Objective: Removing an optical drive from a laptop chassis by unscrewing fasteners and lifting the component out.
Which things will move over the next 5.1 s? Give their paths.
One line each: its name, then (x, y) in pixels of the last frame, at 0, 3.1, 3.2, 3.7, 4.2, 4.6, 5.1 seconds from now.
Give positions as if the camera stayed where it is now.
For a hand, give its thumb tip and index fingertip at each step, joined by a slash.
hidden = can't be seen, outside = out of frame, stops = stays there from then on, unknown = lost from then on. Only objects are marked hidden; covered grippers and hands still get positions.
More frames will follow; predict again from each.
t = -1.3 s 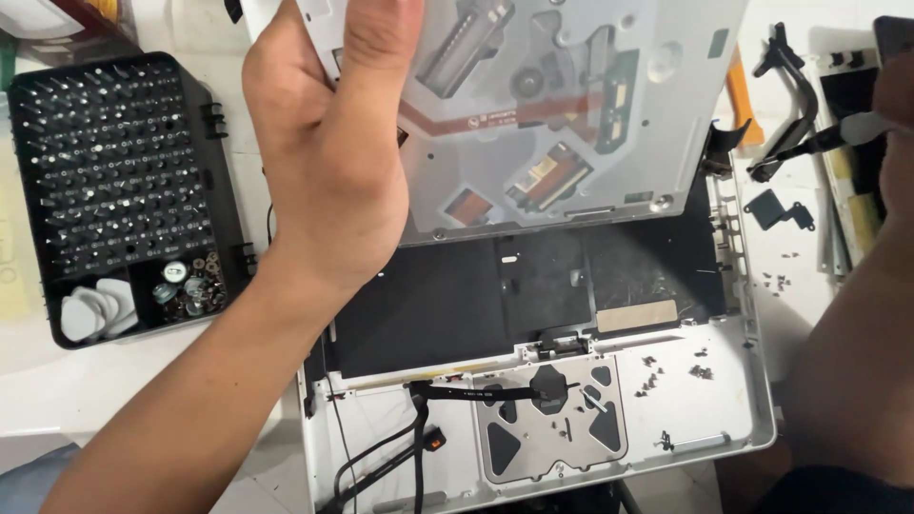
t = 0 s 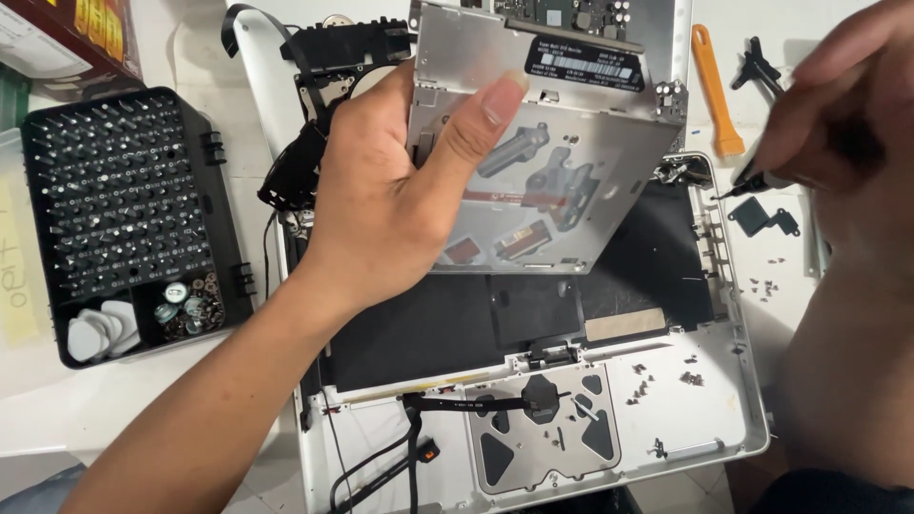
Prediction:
silver optical drive: (540, 143) (529, 161) (535, 161) (535, 154) (533, 158) (462, 120) (394, 274)
black and white precision screwdriver: (814, 154) (795, 185) (785, 191) (799, 179) (808, 207) (853, 156) outside
left hand: (503, 99)/(508, 113) (510, 96)/(502, 62) (513, 97)/(507, 75) (496, 84)/(475, 98) (513, 84)/(506, 7) outside (342, 208)/(313, 171)
right hand: (906, 52)/(819, 68) (773, 147)/(797, 149) (848, 101)/(753, 93) (731, 85)/(684, 64) (826, 82)/(806, 152) outside/(893, 86) outside

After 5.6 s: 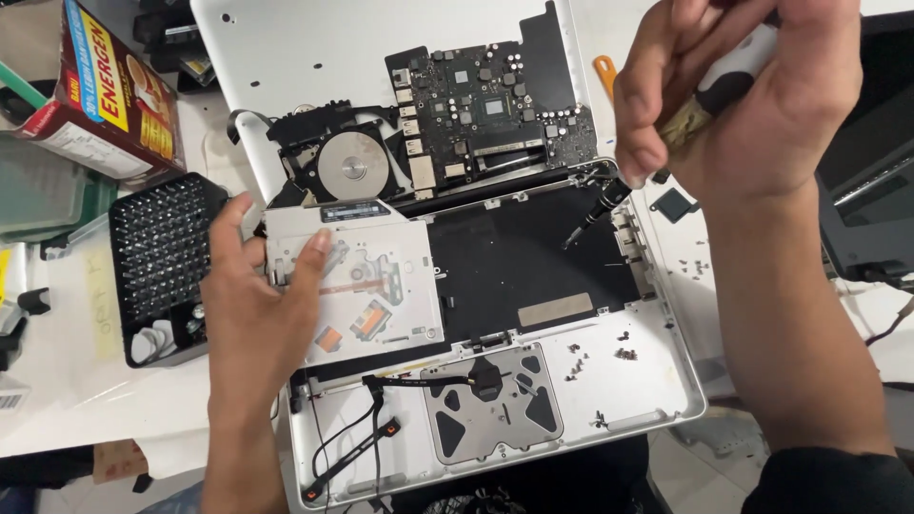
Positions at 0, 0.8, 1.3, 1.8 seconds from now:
black and white precision screwdriver: (668, 143) (669, 153) (646, 177) (615, 190)
left hand: (321, 234)/(247, 197) (355, 256)/(268, 208) (357, 259)/(271, 213) (560, 352)/(538, 315)
right hand: outside/(673, 46) outside/(664, 60) (623, 40)/(653, 117) (641, 99)/(626, 111)

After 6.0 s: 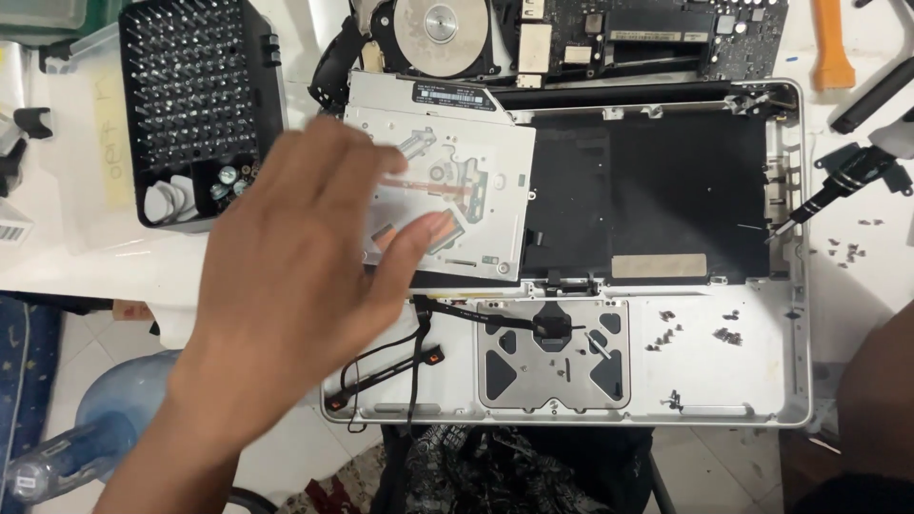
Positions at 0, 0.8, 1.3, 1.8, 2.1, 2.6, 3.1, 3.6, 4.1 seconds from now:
silver optical drive: (436, 177) (436, 177) (465, 167) hidden outside outside outside outside outside
black and white precision screwdriver: hidden hidden (844, 86) outside outside (905, 90) (912, 53) (807, 139) outside
left hand: (439, 220)/(393, 169) (549, 204)/(423, 18) (531, 192)/(409, 32) (369, 72)/outside outside outside outside outside (534, 6)/(614, 43)

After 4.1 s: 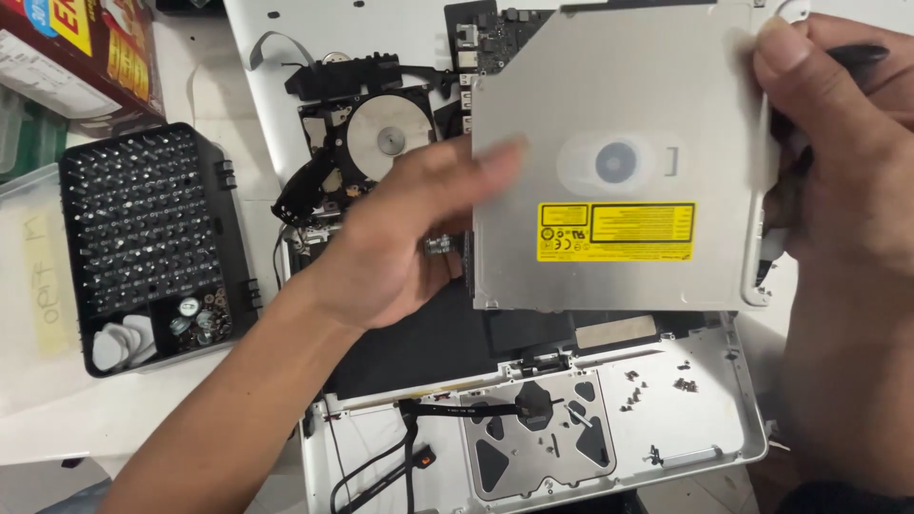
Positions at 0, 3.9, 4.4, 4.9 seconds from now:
silver optical drive: (617, 160) (437, 141) (464, 123) (505, 96)
black and white precision screwdriver: (835, 93) (585, 160) hidden hidden
left hand: (497, 166)/(554, 165) (394, 169)/(397, 128) unknown
right hand: (762, 34)/(770, 123) (858, 244)/(867, 266) unknown

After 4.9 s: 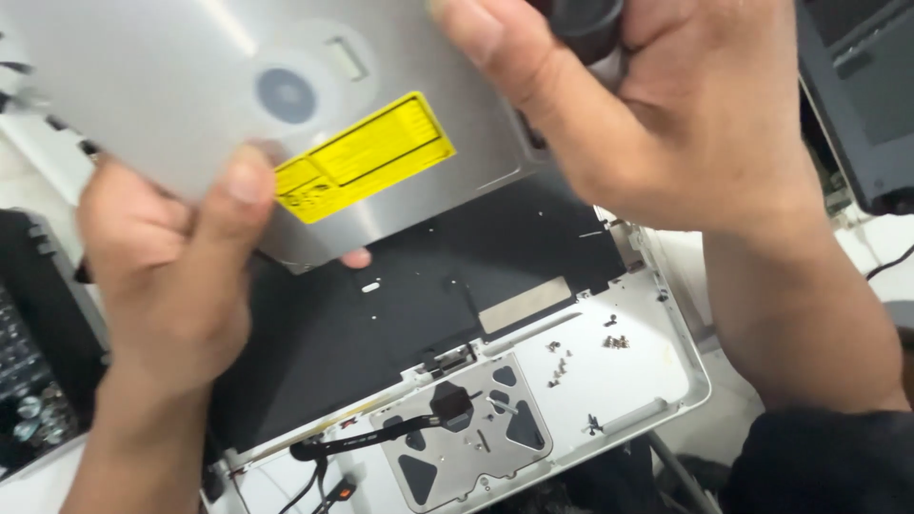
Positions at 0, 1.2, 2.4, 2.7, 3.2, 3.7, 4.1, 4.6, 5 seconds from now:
silver optical drive: (278, 93) (362, 90) (195, 29) (227, 25) (273, 70) (408, 120) (338, 87) (317, 14) (282, 39)
black and white precision screwdriver: hidden (631, 91) outside outside outside outside outside outside outside
left hand: (261, 159)/(259, 116) (204, 197)/(319, 186) (110, 165)/(162, 244) (145, 155)/(188, 237) (192, 180)/(192, 265) (264, 181)/(288, 158) (344, 167)/(230, 91) (259, 214)/(246, 96) (232, 193)/(293, 129)

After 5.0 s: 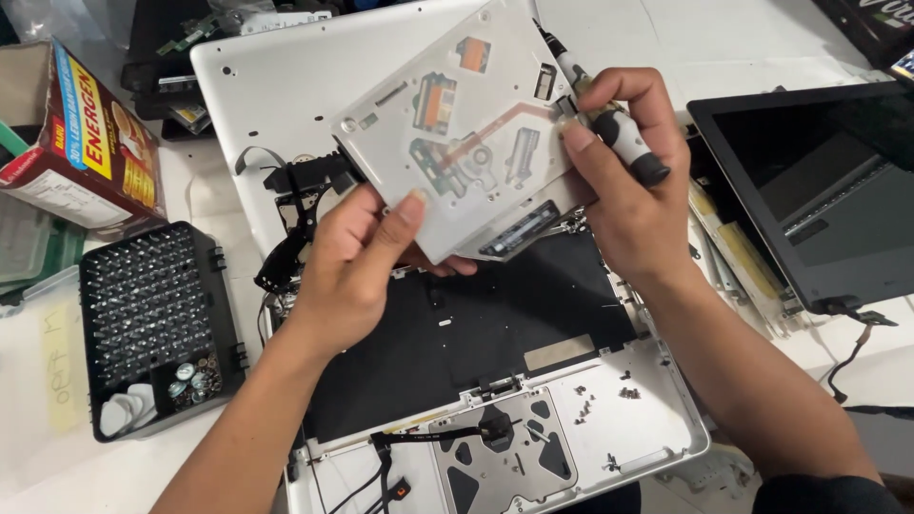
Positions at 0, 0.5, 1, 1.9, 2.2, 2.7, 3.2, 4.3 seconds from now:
silver optical drive: (464, 140) (467, 138) (480, 158) (522, 141) (520, 148) (518, 158) (523, 152) (546, 155)
black and white precision screwdriver: (600, 109) (630, 108) (607, 138) (647, 142) (648, 149) (646, 157) (645, 151) (682, 183)
left hand: (419, 210)/(439, 188) (406, 206)/(429, 198) (417, 209)/(432, 199) (413, 197)/(423, 254) (407, 216)/(419, 254) (405, 226)/(400, 266) (413, 223)/(421, 242) (415, 210)/(430, 193)
right hand: (571, 125)/(588, 110) (603, 106)/(580, 97) (564, 140)/(584, 169) (618, 123)/(627, 168) (623, 133)/(621, 172) (618, 141)/(619, 181) (620, 136)/(602, 162) (672, 129)/(650, 186)

